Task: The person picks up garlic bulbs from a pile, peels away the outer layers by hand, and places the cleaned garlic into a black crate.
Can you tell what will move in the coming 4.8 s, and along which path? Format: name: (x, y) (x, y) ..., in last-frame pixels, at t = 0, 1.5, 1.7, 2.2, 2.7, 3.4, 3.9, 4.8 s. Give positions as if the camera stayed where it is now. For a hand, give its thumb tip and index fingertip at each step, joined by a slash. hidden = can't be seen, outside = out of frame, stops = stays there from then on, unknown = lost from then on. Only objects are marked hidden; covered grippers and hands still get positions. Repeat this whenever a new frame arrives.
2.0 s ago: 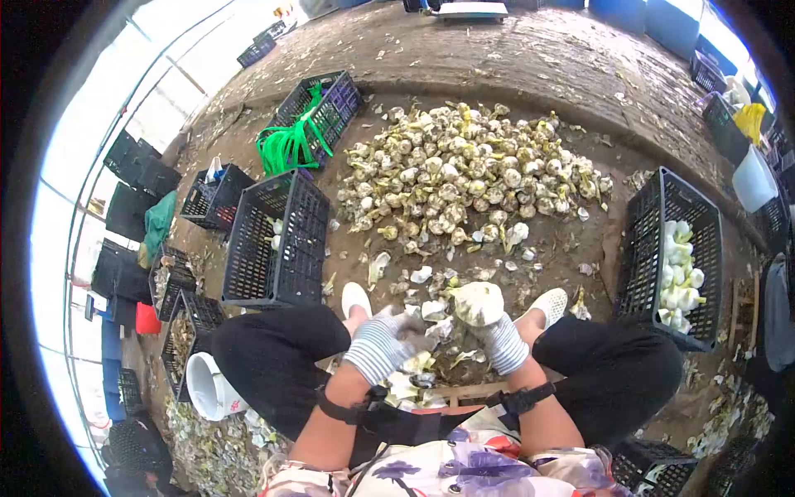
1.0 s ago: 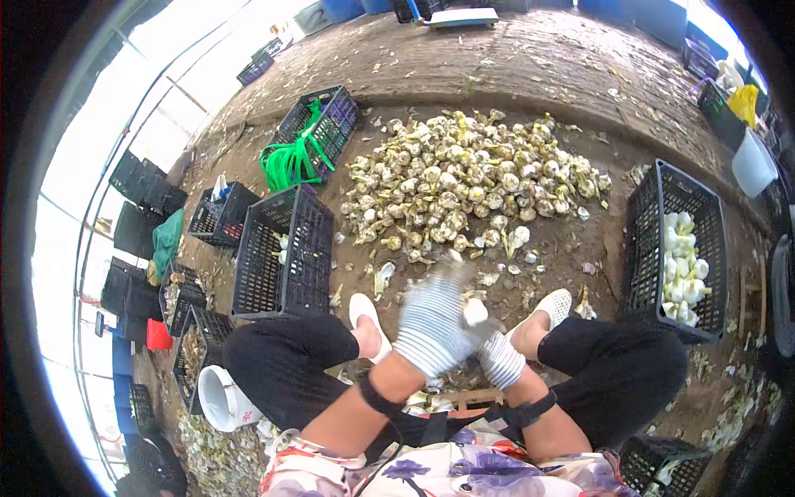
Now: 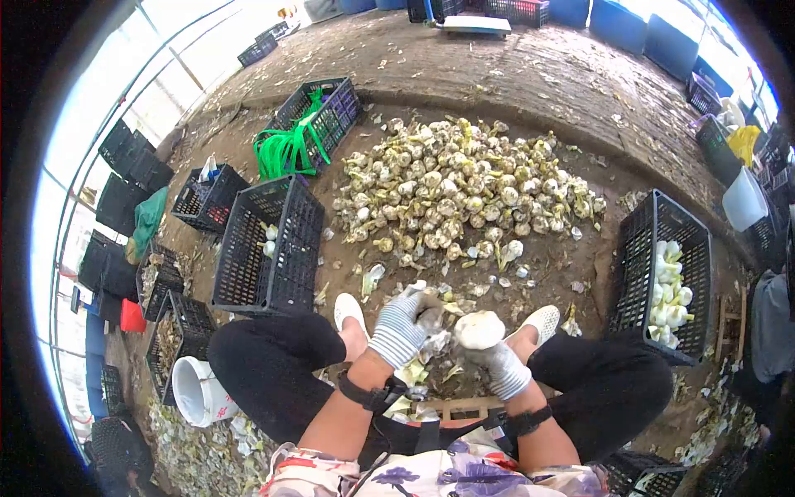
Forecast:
garlic bulb: hidden (499, 199) (480, 266) (457, 324) (447, 331) (452, 311) (409, 307) (471, 328)
left hand: (441, 316)/(440, 306) (500, 201)/(494, 189) (482, 264)/(482, 247) (462, 342)/(448, 308) (448, 350)/(439, 303) (438, 323)/(430, 293) (391, 285)/(410, 279) (455, 327)/(450, 313)
right hand: (471, 351)/(470, 324) (507, 294)/(502, 290) (505, 289)/(491, 286) (474, 306)/(469, 304) (461, 324)/(459, 316) (472, 310)/(472, 301) (514, 288)/(499, 284) (468, 340)/(472, 313)

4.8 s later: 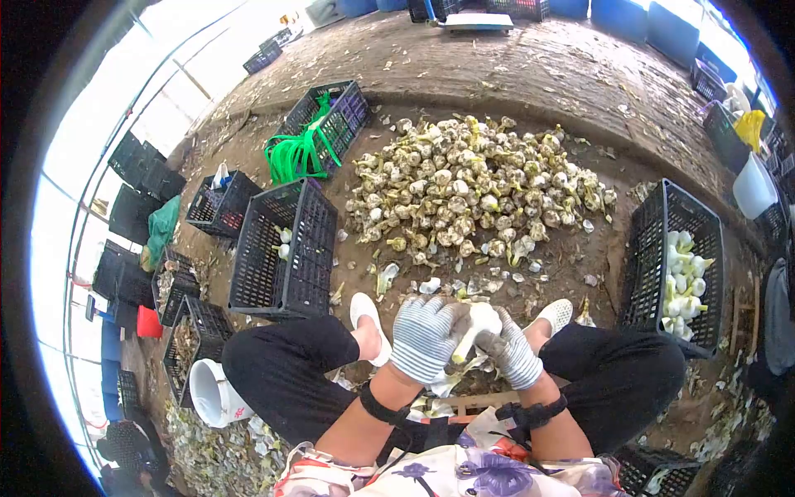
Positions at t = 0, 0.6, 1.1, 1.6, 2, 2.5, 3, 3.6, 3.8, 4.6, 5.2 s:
garlic bulb: (482, 322) (481, 331) (475, 333) (462, 329) (481, 318) (498, 323) (513, 307) hidden hidden hidden hidden
garlic bulb: hidden hidden hidden hidden hidden hidden hidden hidden hidden (489, 321) (457, 324)
left hand: (465, 321)/(460, 307) (463, 333)/(459, 324) (454, 334)/(448, 327) (440, 312)/(440, 313) (406, 331)/(404, 308) (476, 310)/(467, 280) (451, 298)/(454, 291) (502, 250)/(493, 235) (511, 240)/(518, 230) (496, 337)/(485, 294) (470, 340)/(456, 302)
right hand: (479, 334)/(483, 308) (476, 346)/(484, 315) (468, 350)/(474, 316) (465, 350)/(462, 321) (496, 328)/(473, 319) (517, 337)/(487, 328) (527, 316)/(508, 307) (510, 297)/(503, 293) (523, 285)/(519, 284) (500, 308)/(496, 303) (474, 329)/(470, 320)

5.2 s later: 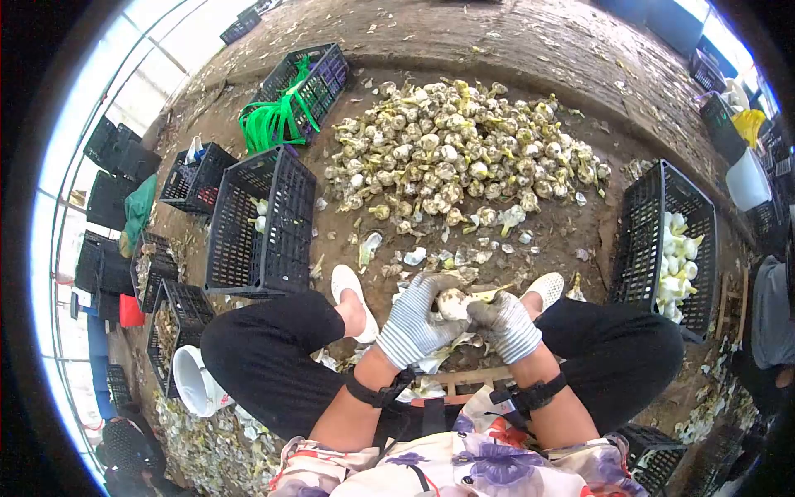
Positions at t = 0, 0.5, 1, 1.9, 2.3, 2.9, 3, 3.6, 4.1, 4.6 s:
garlic bulb: (452, 304) (431, 297) (389, 275) (460, 326) (458, 308) (477, 321) (481, 314) (255, 208) hidden hidden
left hand: (467, 322)/(452, 280) (447, 296)/(439, 277) (373, 271)/(409, 260) (428, 302)/(432, 301) (421, 295)/(425, 298) (406, 284)/(411, 268) (415, 306)/(410, 281) (338, 210)/(364, 206) (533, 207)/(540, 191) (494, 282)/(491, 235)
right hand: (470, 309)/(465, 298) (456, 307)/(453, 302) (440, 336)/(426, 308) (476, 338)/(454, 302) (467, 318)/(454, 307) (476, 329)/(459, 315) (478, 327)/(461, 314) (466, 298)/(459, 292) (509, 270)/(503, 265) (508, 270)/(500, 271)

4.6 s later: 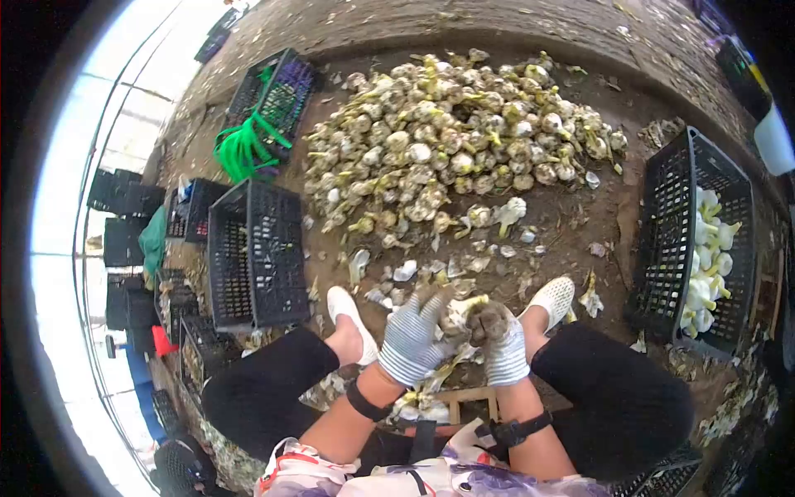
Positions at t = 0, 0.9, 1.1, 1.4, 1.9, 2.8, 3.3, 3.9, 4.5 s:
garlic bulb: (453, 317) (395, 368) (348, 371) (370, 385) (403, 368) (429, 389) (422, 387) (262, 272) hidden
left hand: (461, 337)/(449, 286) (403, 365)/(394, 340) (317, 364)/(348, 337) (355, 424)/(357, 346) (382, 396)/(371, 382) (358, 373)/(365, 367) (402, 386)/(397, 346) (243, 281)/(266, 260) (434, 224)/(424, 228)
right hand: (485, 312)/(479, 308) (408, 382)/(409, 367) (467, 336)/(454, 336) (387, 412)/(386, 383) (410, 376)/(414, 347) (467, 355)/(409, 351) (426, 372)/(412, 360) (446, 335)/(441, 332) (466, 319)/(460, 309)

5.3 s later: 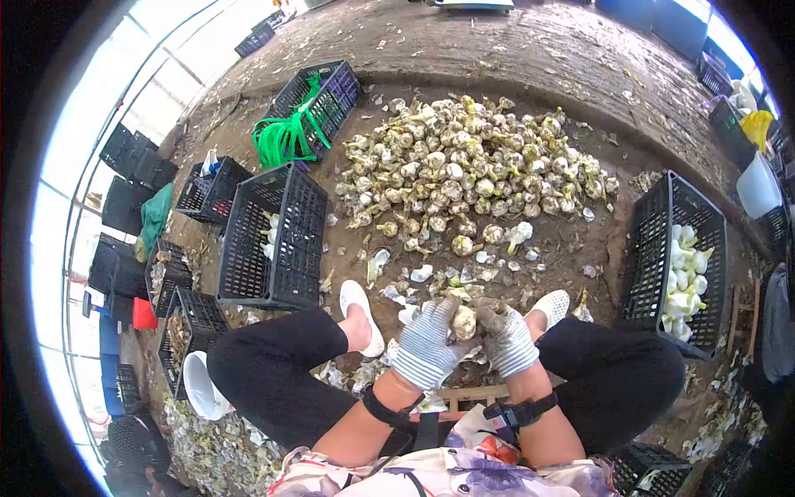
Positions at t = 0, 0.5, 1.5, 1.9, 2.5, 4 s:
garlic bulb: (463, 322) (441, 321) (450, 319) (464, 325) (467, 332) (260, 239)
left hand: (475, 341)/(453, 304) (428, 313)/(445, 306) (431, 343)/(407, 301) (438, 341)/(436, 331) (443, 336)/(442, 331) (445, 240)/(424, 228)
right hand: (481, 308)/(476, 304) (459, 329)/(459, 314) (444, 338)/(441, 315) (454, 348)/(457, 326) (476, 313)/(452, 317) (478, 295)/(468, 301)

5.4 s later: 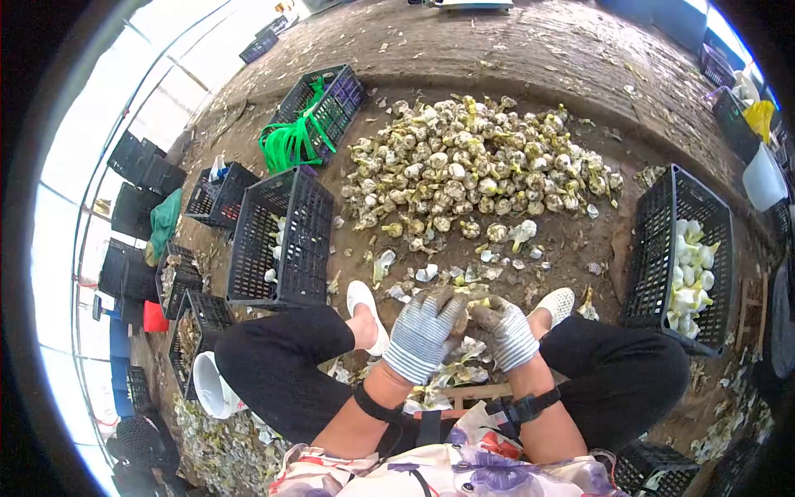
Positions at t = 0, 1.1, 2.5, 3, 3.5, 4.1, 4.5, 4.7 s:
garlic bulb: (461, 319) (400, 317) (474, 327) (387, 274) hidden hidden hidden hidden
garlic bulb: hidden hidden hidden hidden hidden (448, 256) (458, 307) (454, 313)
left hand: (453, 333)/(461, 296) (362, 317)/(391, 285) (406, 304)/(409, 302) (369, 266)/(384, 256) (447, 206)/(431, 196) (454, 271)/(440, 241) (449, 333)/(458, 299) (440, 330)/(452, 302)
right hand: (474, 307)/(470, 300) (431, 351)/(437, 323) (502, 292)/(461, 306) (473, 288)/(467, 285) (474, 297)/(467, 295) (487, 284)/(482, 280) (466, 303)/(464, 298) (464, 309)/(460, 305)

